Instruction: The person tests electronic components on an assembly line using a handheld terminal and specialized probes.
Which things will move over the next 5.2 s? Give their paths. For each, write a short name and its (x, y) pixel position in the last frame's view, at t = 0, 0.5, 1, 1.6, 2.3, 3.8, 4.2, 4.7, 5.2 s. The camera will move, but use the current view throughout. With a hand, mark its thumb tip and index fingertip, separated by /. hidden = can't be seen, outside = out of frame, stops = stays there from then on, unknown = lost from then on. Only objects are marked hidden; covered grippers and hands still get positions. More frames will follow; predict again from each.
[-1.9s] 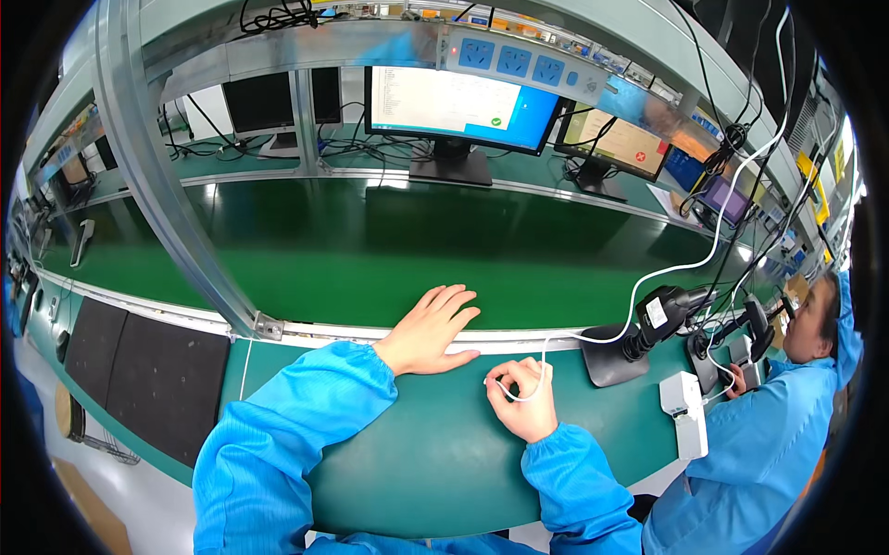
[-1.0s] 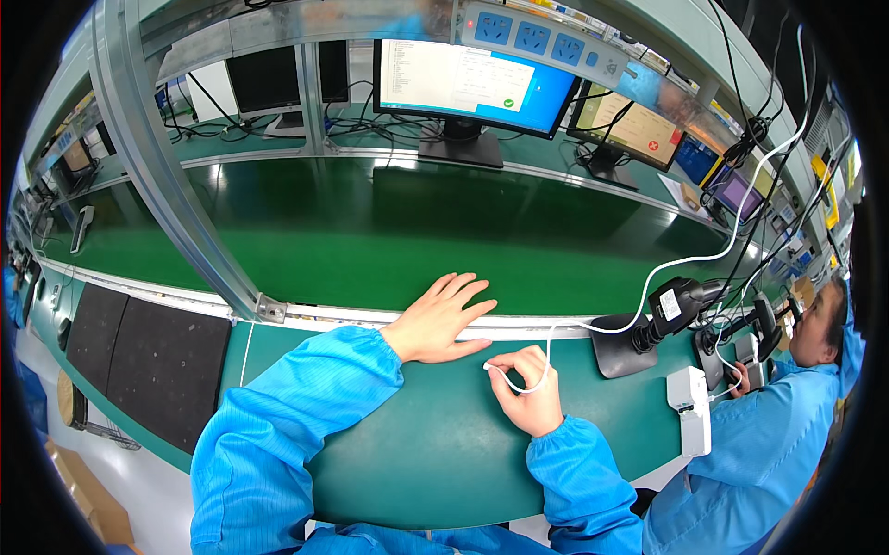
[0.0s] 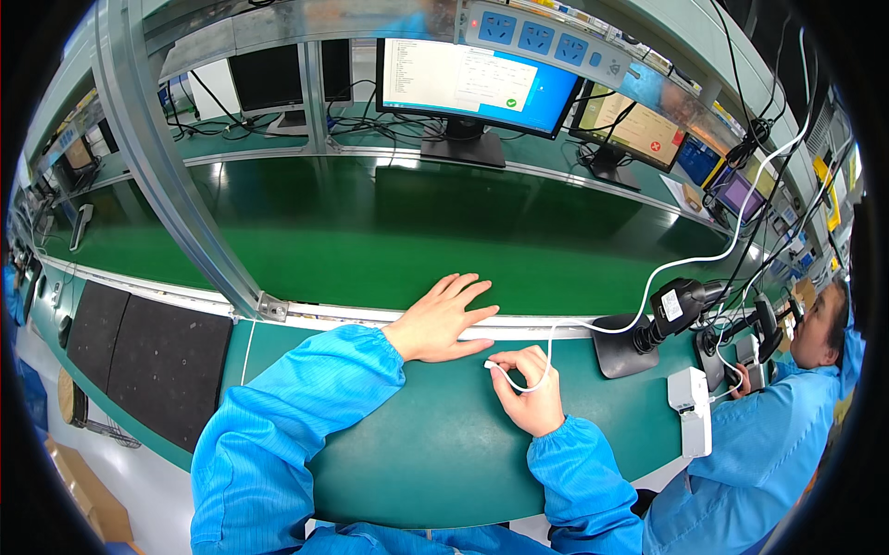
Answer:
white USB test cable: (651, 275) (652, 274) (650, 274) (646, 274) (651, 269) (653, 273) (653, 275) (653, 274) (667, 288)
left hand: (488, 345)/(493, 308) (487, 345)/(494, 306) (485, 347)/(494, 308) (485, 346)/(496, 309) (492, 379)/(525, 344) (488, 374)/(508, 322) (494, 374)/(508, 323) (486, 377)/(509, 324) (498, 369)/(505, 325)
right hand: (494, 371)/(495, 361) (495, 371)/(494, 361) (493, 371)/(492, 363) (491, 373)/(491, 363) (501, 378)/(496, 374) (498, 382)/(490, 379) (491, 392)/(483, 384) (490, 388)/(480, 377) (501, 368)/(509, 334)

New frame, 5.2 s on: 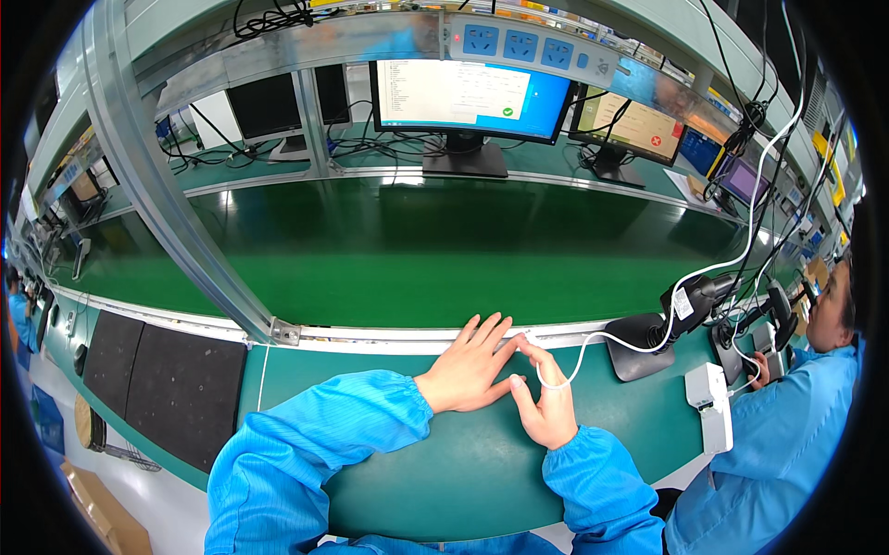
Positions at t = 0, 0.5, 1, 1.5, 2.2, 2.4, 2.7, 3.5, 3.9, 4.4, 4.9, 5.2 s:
white USB test cable: (676, 286) (662, 281) (648, 276) (631, 263) (617, 254) (617, 252) (631, 264) (635, 260) stops
left hand: (513, 381)/(517, 336) (513, 381)/(519, 333) (500, 382)/(502, 335) (497, 378)/(504, 325) (495, 368)/(517, 336) (496, 365)/(514, 341) (503, 371)/(515, 350) (507, 368)/(509, 350) unknown

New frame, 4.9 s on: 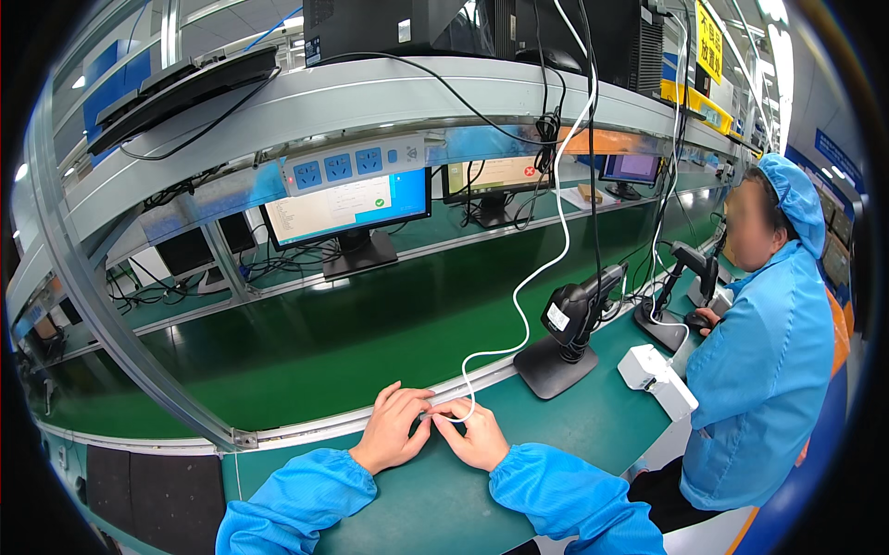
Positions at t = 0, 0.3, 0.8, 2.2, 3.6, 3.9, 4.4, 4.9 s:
left hand: (427, 421)/(430, 410) (428, 423)/(430, 410) (429, 424)/(429, 410) (439, 418)/(436, 409) (441, 420)/(438, 414) (443, 423)/(437, 418) stops

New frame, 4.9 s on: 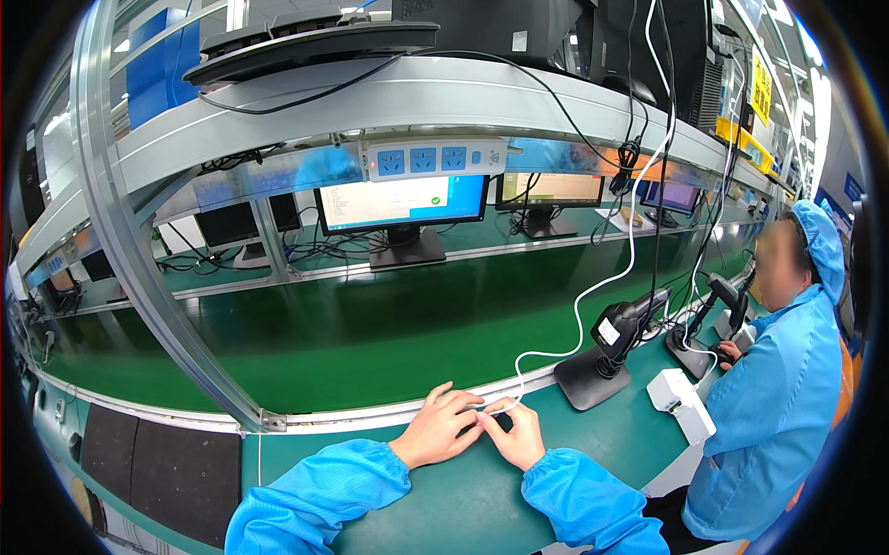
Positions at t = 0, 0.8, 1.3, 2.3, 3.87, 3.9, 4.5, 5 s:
white USB test cable: (576, 301) (572, 297) (573, 297) (584, 305) (592, 331) (591, 330) (581, 316) (579, 316)
left hand: (479, 429)/(480, 418) (478, 423)/(472, 418) (479, 428)/(477, 420) (479, 422)/(478, 413) (470, 449)/(469, 442) stops
right hand: (479, 416)/(484, 413) (482, 415)/(484, 411) (484, 414)/(485, 412) (483, 414)/(485, 412) (472, 446)/(481, 437) (472, 445)/(481, 437) (482, 435)/(486, 432) (477, 439)/(482, 431)

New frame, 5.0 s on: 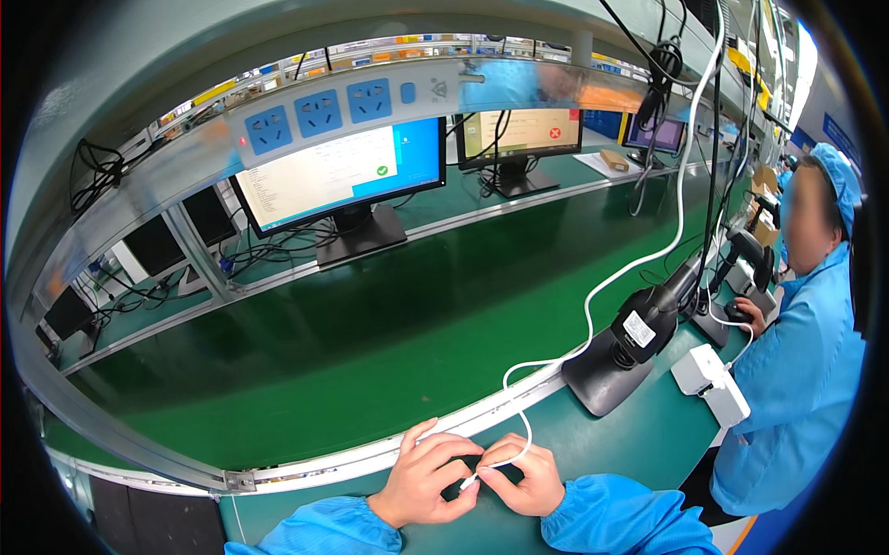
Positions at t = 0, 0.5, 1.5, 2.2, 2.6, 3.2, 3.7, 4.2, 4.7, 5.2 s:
white USB test cable: (588, 300) (588, 298) (589, 299) (588, 299) (577, 296) (576, 295) (586, 292) (594, 289) (613, 286) (596, 271)
left hand: (474, 482)/(464, 482) (472, 482)/(465, 478) (470, 482)/(465, 477) (469, 477)/(463, 472) (476, 479)/(466, 472) (480, 480)/(482, 459) (479, 462)/(470, 418) (485, 454)/(466, 407) stops
right hand: (477, 473)/(481, 466) (479, 470)/(481, 463) (472, 475)/(478, 467) (473, 472)/(479, 466) (471, 475)/(479, 469) (474, 471)/(481, 463) (478, 460)/(485, 457) (487, 445)/(483, 444) (501, 428)/(492, 427) (505, 419)/(499, 398)

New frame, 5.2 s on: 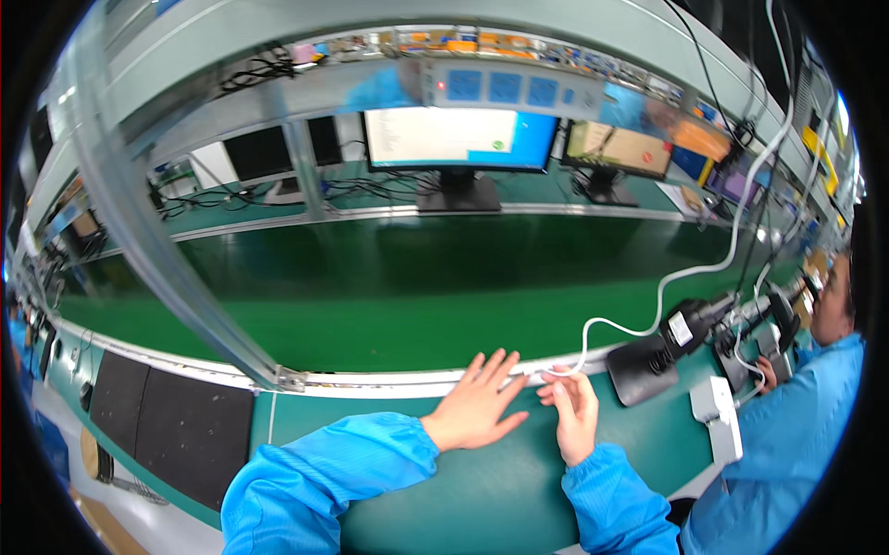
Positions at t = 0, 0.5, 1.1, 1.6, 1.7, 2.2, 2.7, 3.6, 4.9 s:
white USB test cable: (661, 283) (664, 292) (645, 289) (651, 293) (653, 293) (659, 302) (663, 295) (666, 299) (656, 297)
left hand: (522, 415)/(522, 373) (523, 422)/(530, 380) (526, 424)/(537, 374) (526, 423)/(539, 373) (525, 422)/(538, 375) (524, 428)/(547, 394) (522, 427)/(538, 398) (521, 407)/(528, 398) (519, 403)/(523, 399)
right hand: (554, 386)/(554, 367) (558, 388)/(552, 383) (538, 396)/(529, 390) (541, 395)/(546, 371) (533, 402)/(538, 376) (528, 409)/(529, 394) (540, 401)/(540, 394) (534, 407)/(538, 402) (526, 406)/(532, 403)

